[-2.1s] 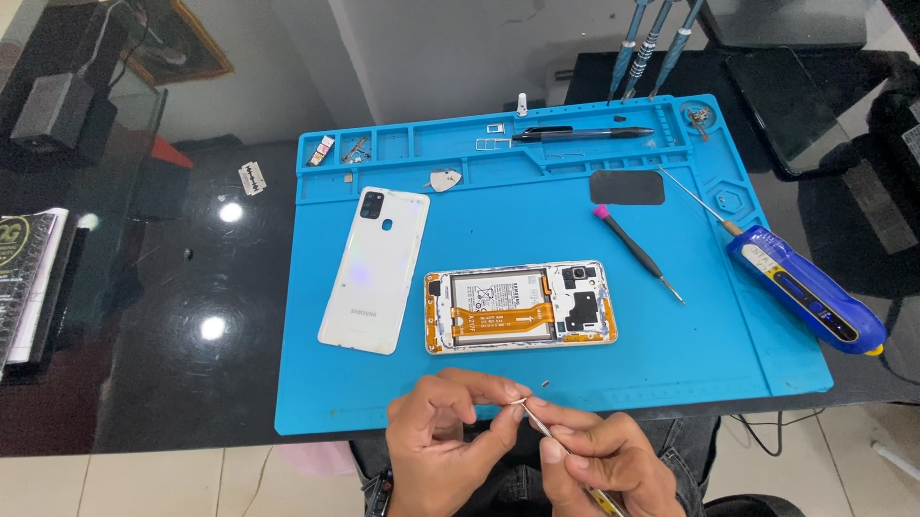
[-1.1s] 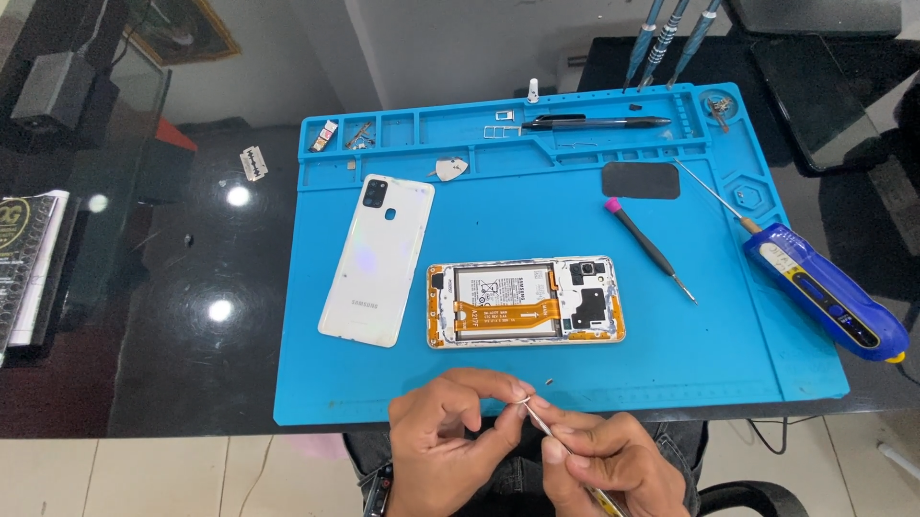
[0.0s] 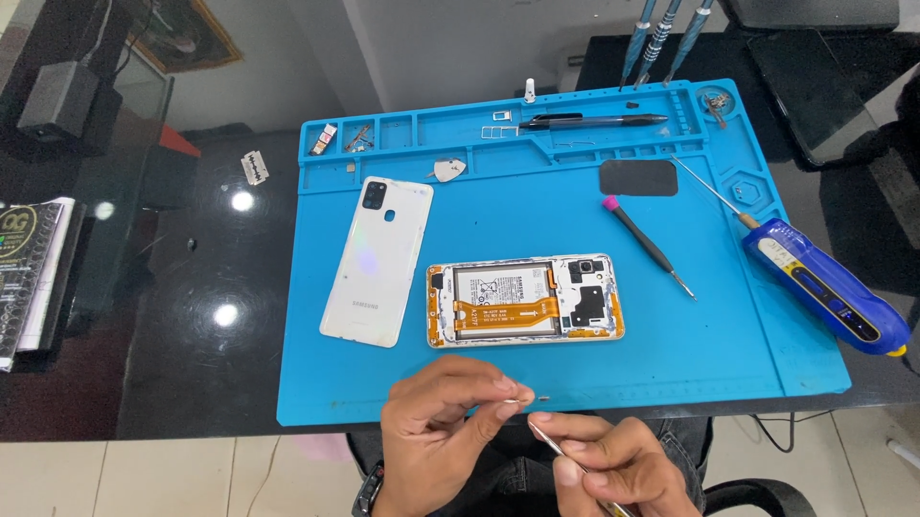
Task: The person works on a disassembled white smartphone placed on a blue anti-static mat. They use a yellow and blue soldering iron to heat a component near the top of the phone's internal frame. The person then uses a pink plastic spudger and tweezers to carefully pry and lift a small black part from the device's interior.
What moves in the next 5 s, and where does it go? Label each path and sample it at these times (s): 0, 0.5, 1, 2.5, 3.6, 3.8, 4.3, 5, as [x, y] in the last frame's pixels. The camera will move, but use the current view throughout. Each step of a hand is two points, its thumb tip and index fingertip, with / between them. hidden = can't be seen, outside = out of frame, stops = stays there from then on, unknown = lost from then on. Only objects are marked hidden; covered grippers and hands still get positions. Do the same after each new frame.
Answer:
metal tweezers with yellow markings: [589, 485] [578, 481] [577, 478] [626, 486] [834, 367] [892, 364] outside [742, 0]
small white fingerprint sensor with flex cable: [515, 402] [517, 409] [517, 406] [510, 401] [294, 350] [259, 337] [285, 336] [291, 344]
left hand: [516, 404]/[510, 390] [521, 414]/[511, 407] [519, 414]/[509, 407] [509, 398]/[505, 396] [299, 348]/[284, 344] [266, 334]/[251, 334] [287, 336]/[277, 328] [291, 341]/[282, 337]
right hand: [568, 462]/[580, 479] [551, 452]/[564, 474] [547, 448]/[558, 474] [628, 485]/[639, 470] [786, 345]/[768, 331] [793, 337]/[773, 334] [761, 57]/[786, 55] [699, 38]/[737, 25]

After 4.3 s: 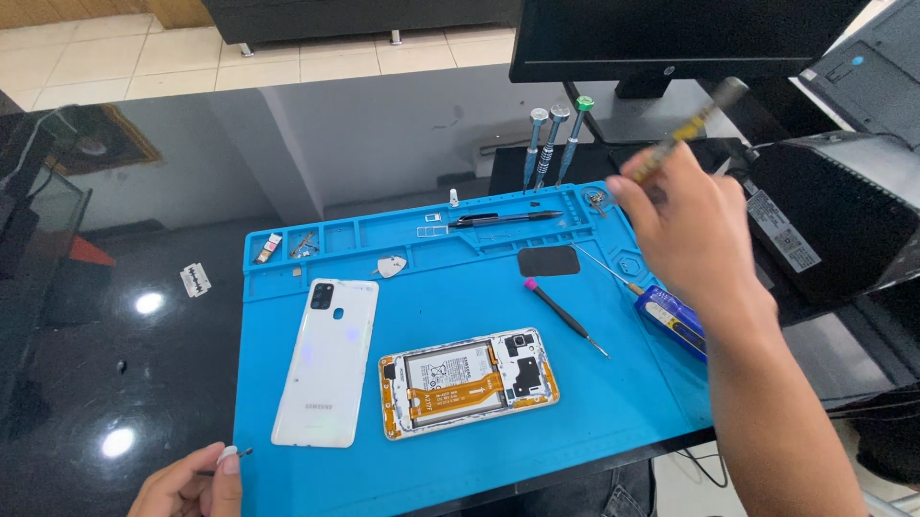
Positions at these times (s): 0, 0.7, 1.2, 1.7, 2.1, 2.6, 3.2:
metal tweezers with yellow markings: [678, 136] [599, 133] stops
small white fingerprint sensor with flex cable: [230, 454] [232, 463] [234, 451] [232, 462] [380, 470] [595, 338] [654, 313]
blue and yellow soldering iron: [678, 322] [678, 322] [678, 322] [705, 320] [755, 316] [780, 322] [786, 321]
left hand: [234, 454]/[221, 447] [233, 460]/[221, 456] [235, 454]/[223, 440] [232, 471]/[237, 458] [379, 470]/[373, 465] [597, 338]/[601, 337] [643, 298]/[637, 307]
right hand: [615, 181]/[631, 178] [576, 158]/[599, 149] [622, 155]/[663, 115] [668, 321]/[698, 283] [718, 304]/[768, 290] [782, 296]/[782, 291] [788, 293]/[778, 281]

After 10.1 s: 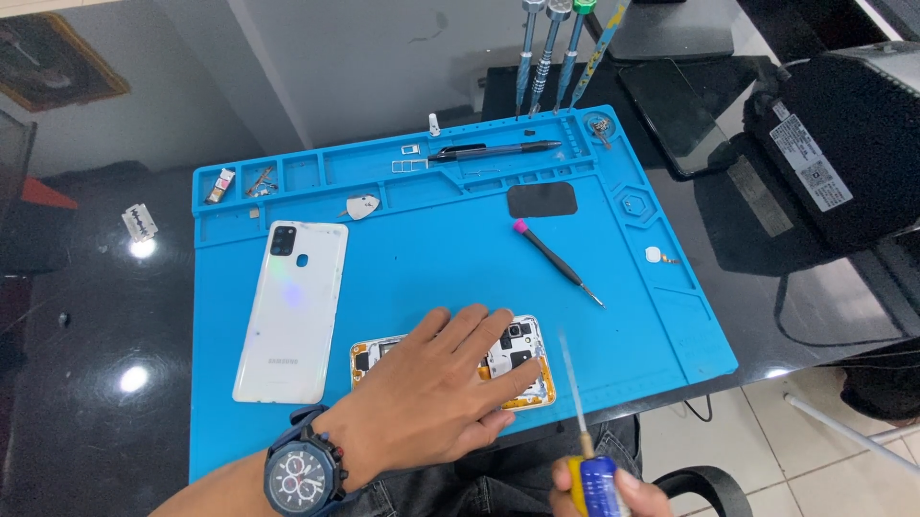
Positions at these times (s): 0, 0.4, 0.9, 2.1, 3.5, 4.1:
blue and yellow soldering iron: hidden [824, 372] [834, 222] [831, 218] [816, 234] [816, 234]
black screwdriver with pink cap: [558, 261] [558, 261] [558, 261] [558, 261] [553, 261] [498, 299]
opened white smartphone body: [453, 371] [451, 374] [440, 373] [450, 369] [446, 358] [447, 351]
left hand: [509, 413]/[534, 363] [511, 420]/[545, 345] [502, 417]/[519, 330] [484, 418]/[491, 312] [433, 379]/[423, 283] [455, 410]/[451, 317]

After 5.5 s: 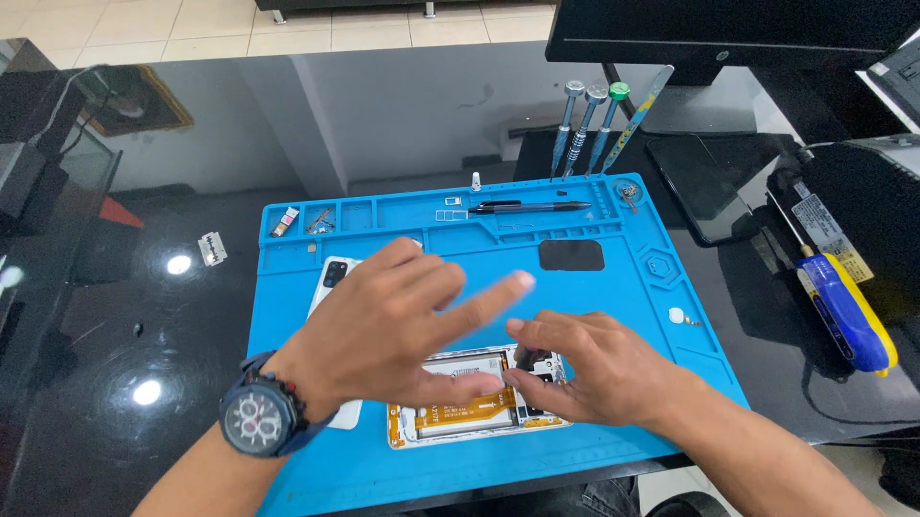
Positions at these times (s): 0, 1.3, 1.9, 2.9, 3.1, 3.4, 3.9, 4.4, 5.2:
left hand: [499, 392]/[522, 298] [489, 450]/[480, 370] [488, 449]/[480, 369] [375, 291]/[478, 252] [378, 282]/[469, 248] [379, 286]/[468, 249] [366, 282]/[452, 235] [465, 408]/[470, 301] [475, 450]/[479, 359]
right hand: [512, 379]/[520, 332] [510, 384]/[499, 343] [521, 389]/[491, 344] [514, 380]/[497, 342] [515, 386]/[501, 338] [512, 391]/[497, 339] [515, 389]/[521, 364] [533, 389]/[508, 365] [520, 387]/[498, 352]

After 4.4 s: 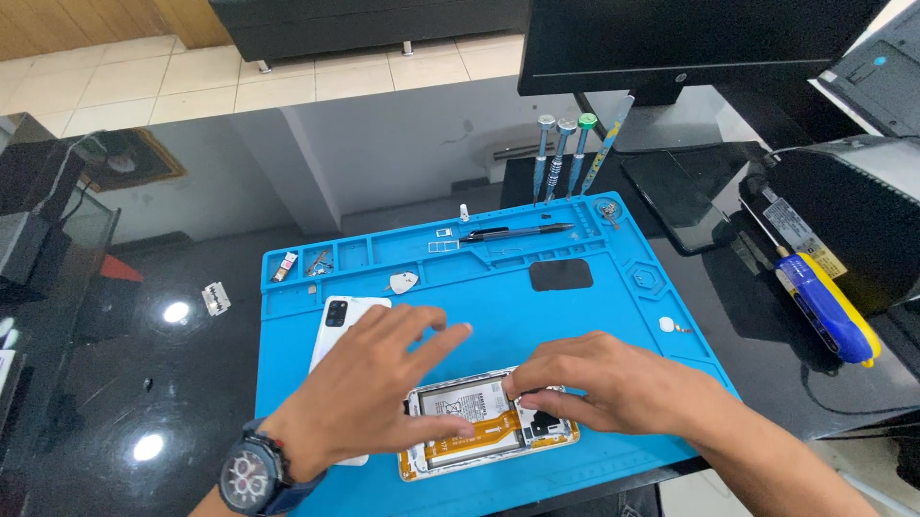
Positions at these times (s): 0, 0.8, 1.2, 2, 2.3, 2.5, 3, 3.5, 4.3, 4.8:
black screwdriver with pink cap: hidden hidden hidden [508, 379] [510, 383] [523, 382] [532, 382] hidden hidden [525, 378]
left hand: [470, 433]/[466, 329] [484, 474]/[480, 384] [484, 475]/[481, 386] [486, 471]/[497, 428] [485, 473]/[502, 425] [486, 472]/[499, 431] [491, 471]/[503, 431] [495, 470]/[504, 430] [496, 468]/[503, 430] [503, 468]/[503, 428]
right hand: [533, 408]/[507, 388] [521, 408]/[496, 376] [527, 414]/[501, 377] [524, 402]/[498, 365] [519, 401]/[498, 365] [523, 403]/[497, 369] [526, 403]/[498, 370] [522, 406]/[494, 364] [513, 414]/[489, 371] [522, 402]/[493, 356]

